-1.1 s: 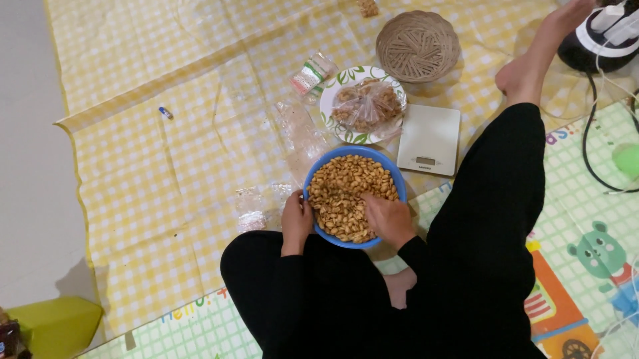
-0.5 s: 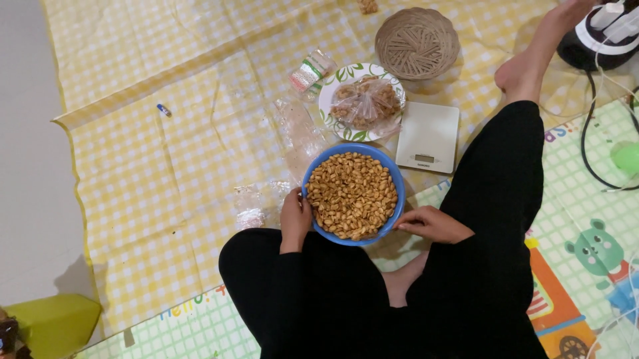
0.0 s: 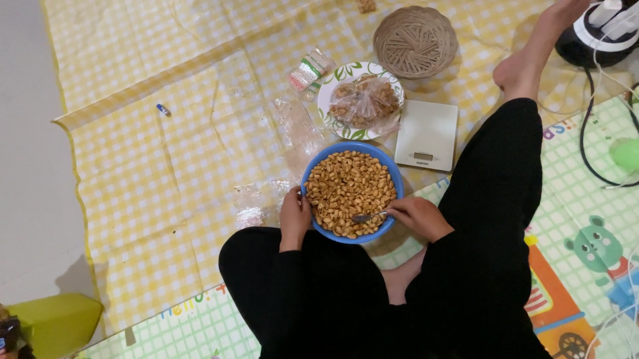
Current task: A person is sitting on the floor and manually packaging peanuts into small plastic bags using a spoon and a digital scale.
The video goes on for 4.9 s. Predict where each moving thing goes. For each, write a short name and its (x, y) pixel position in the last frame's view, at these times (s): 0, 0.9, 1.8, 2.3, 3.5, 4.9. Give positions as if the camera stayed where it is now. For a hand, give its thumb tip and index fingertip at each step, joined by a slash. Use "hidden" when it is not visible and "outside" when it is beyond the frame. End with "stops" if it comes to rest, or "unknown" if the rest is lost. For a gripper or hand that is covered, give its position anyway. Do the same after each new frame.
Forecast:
metal spoon: (371, 215) (366, 191) (373, 190) stops
small clear plastic bag: hidden hidden hidden hidden (294, 186) (343, 190)
left hand: (303, 199)/(301, 189) (303, 198)/(301, 188) (301, 176)/(295, 181) (289, 174)/(290, 172) (291, 175)/(292, 177) (351, 204)/(336, 194)
right hand: (390, 210)/(387, 212) (384, 200)/(379, 196) (410, 192)/(408, 187) (409, 192)/(407, 186) (408, 191)/(406, 186) (360, 212)/(359, 206)

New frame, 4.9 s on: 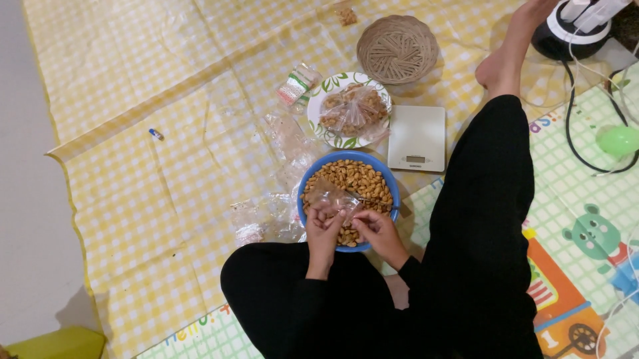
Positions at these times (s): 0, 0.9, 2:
small clear plastic bag: (334, 200) (362, 199) (358, 212)
left hand: (343, 214)/(328, 205) (368, 224)/(364, 213) (340, 209)/(331, 196)
right hand: (354, 222)/(352, 216) (367, 217)/(367, 215) (373, 217)/(370, 216)

